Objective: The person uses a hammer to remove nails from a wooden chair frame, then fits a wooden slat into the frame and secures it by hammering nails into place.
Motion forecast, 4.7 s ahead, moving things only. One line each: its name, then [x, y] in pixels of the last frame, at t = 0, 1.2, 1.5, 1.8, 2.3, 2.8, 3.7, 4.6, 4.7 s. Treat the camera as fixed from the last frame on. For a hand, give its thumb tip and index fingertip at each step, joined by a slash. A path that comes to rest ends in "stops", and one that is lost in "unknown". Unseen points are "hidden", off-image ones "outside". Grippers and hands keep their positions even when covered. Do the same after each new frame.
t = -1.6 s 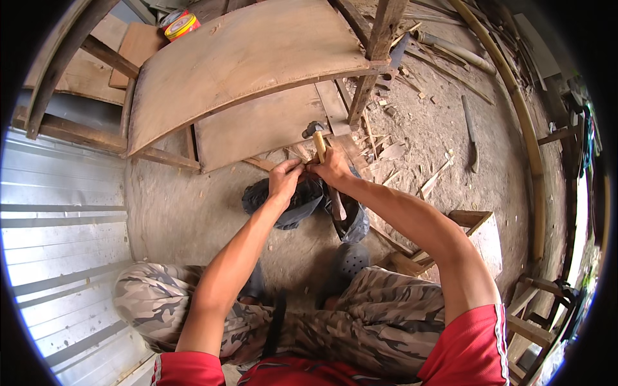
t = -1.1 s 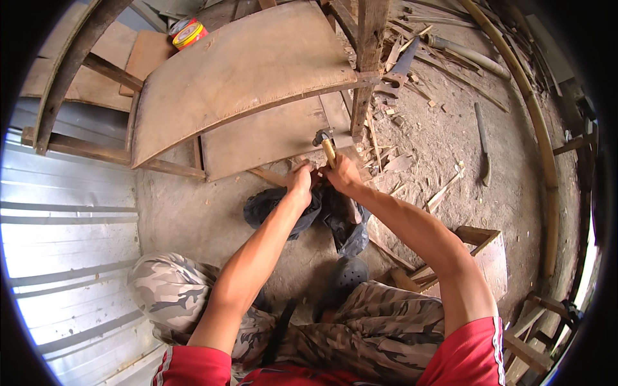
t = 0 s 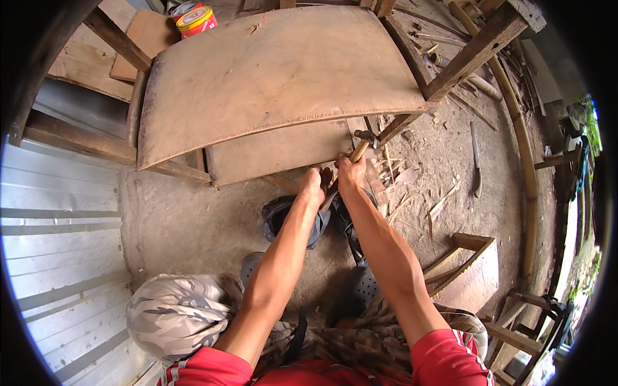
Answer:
claw hammer with wooden handle: [355, 155] [362, 171] [352, 173] [345, 170] [347, 169] [350, 166] [367, 185] [368, 166] [364, 164]
left hand: [318, 164]/[320, 163] [340, 147]/[338, 141] [314, 104]/[310, 100] [284, 81]/[280, 75] [286, 86]/[283, 78] [274, 89]/[272, 81] [344, 149]/[342, 145] [344, 151]/[345, 135] [345, 151]/[345, 133]
right hand: [341, 154]/[348, 151] [350, 167]/[354, 167] [342, 172]/[349, 172] [333, 167]/[342, 169] [334, 165]/[341, 166] [336, 167]/[344, 166] [355, 178]/[358, 179] [359, 168]/[368, 166] [357, 168]/[366, 164]

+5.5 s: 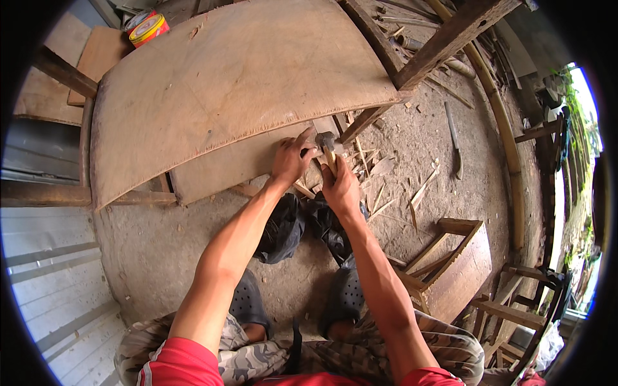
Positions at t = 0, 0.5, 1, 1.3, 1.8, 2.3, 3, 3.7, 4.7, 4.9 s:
claw hammer with wooden handle: [331, 161] [334, 164] [330, 162] [331, 160] [340, 157] [332, 161] [320, 170] [335, 164] [342, 170] [338, 175]
left hand: [315, 151]/[312, 127] [314, 151]/[312, 126] [314, 151]/[312, 126] [313, 150]/[311, 128] [303, 144]/[298, 127] [305, 146]/[301, 128] [303, 146]/[298, 129] [303, 145]/[300, 128] stops
right hand: [325, 169]/[333, 161] [327, 170]/[335, 160] [325, 168]/[332, 160] [327, 167]/[334, 159] [332, 165]/[341, 153] [327, 169]/[334, 160] [322, 180]/[325, 169] [325, 173]/[333, 165] [331, 179]/[340, 171] [330, 178]/[341, 178]

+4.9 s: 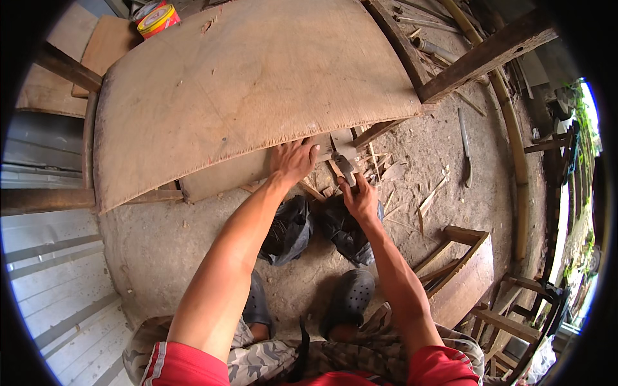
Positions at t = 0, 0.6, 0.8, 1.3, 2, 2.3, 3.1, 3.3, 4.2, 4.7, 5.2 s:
claw hammer with wooden handle: [350, 179] [371, 180] [388, 172] [364, 173] [352, 173] [357, 161] [354, 164] [358, 164] [350, 178] [362, 163] [358, 160]
left hand: [315, 148]/[315, 129] [316, 152]/[314, 136] [316, 149]/[317, 130] [314, 149]/[315, 128] [316, 148]/[316, 128] [314, 149]/[314, 130] [315, 149]/[316, 128] [314, 148]/[315, 128] [303, 170]/[312, 134] stops
right hand: [341, 182]/[352, 182] [359, 183]/[363, 175] [367, 175]/[371, 182] [360, 177]/[365, 171] [353, 174]/[356, 169] [353, 169]/[358, 160] [356, 176]/[361, 163] [356, 175]/[362, 162] [356, 184]/[358, 172] [362, 176]/[368, 166] [358, 174]/[364, 166]

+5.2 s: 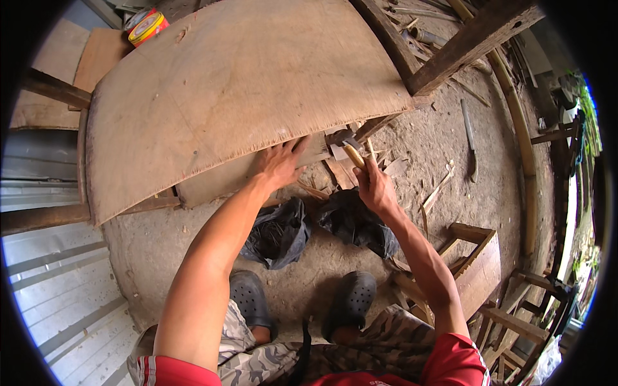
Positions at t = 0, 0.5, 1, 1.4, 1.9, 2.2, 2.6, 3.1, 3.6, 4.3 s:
claw hammer with wooden handle: [355, 157] [357, 168] [349, 175] [349, 169] [362, 157] [350, 163] [359, 173] [349, 172] [360, 169] [349, 198]
right hand: [356, 172]/[362, 163] [356, 179]/[362, 169] [352, 183]/[360, 176] [350, 177]/[361, 173] [360, 168]/[368, 173] [349, 177]/[360, 177] [354, 184]/[362, 176] [352, 182]/[363, 182] [353, 179]/[363, 178] [349, 207]/[356, 200]

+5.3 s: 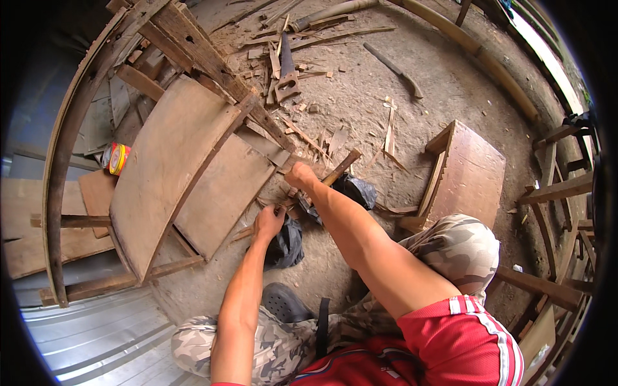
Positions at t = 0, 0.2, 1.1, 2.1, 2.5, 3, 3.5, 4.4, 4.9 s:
claw hammer with wooden handle: [330, 179] [330, 179] [330, 179] [330, 179] [330, 179] [307, 180] [299, 165] [308, 167] [308, 169]
thin plywood strip: [265, 148] [273, 142] [261, 169] [354, 130] [347, 134] stops
left hand: [286, 207]/[281, 209] [281, 190]/[284, 197] [248, 189]/[266, 189] stops
right hand: [289, 175]/[293, 174] [288, 163]/[295, 169] [321, 162]/[325, 163] [370, 142]/[401, 155] [332, 163]/[340, 148] [315, 180]/[326, 170] [303, 160]/[306, 151] [303, 171]/[308, 168] [305, 177]/[307, 164]

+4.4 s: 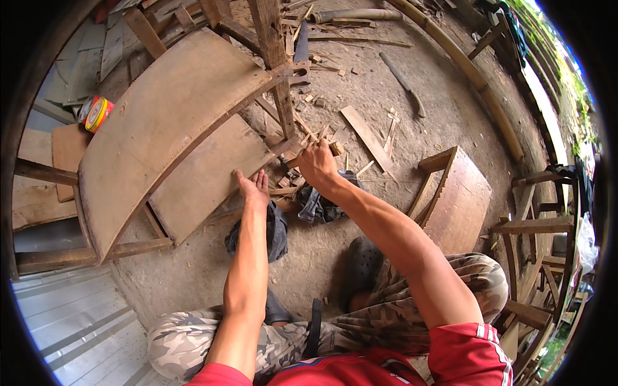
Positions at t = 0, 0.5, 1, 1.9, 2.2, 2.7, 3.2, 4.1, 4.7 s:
claw hammer with wooden handle: [305, 159] [304, 162] [300, 164] [301, 167] [298, 169] [299, 170] [300, 169] [344, 155] [349, 165]
left hand: [233, 168]/[249, 168] [232, 169]/[252, 172] [289, 121]/[271, 112] [297, 119]/[286, 117] [294, 129]/[282, 128] [289, 151]/[275, 149] [289, 149]/[276, 147] [302, 148]/[288, 136] [300, 138]/[275, 136]
right hand: [303, 162]/[309, 161] [303, 169]/[307, 156] [297, 169]/[302, 159] [302, 176]/[308, 171] [298, 176]/[302, 172] [295, 175]/[302, 172] [298, 179]/[297, 158] [352, 157]/[359, 157] [358, 172]/[359, 170]

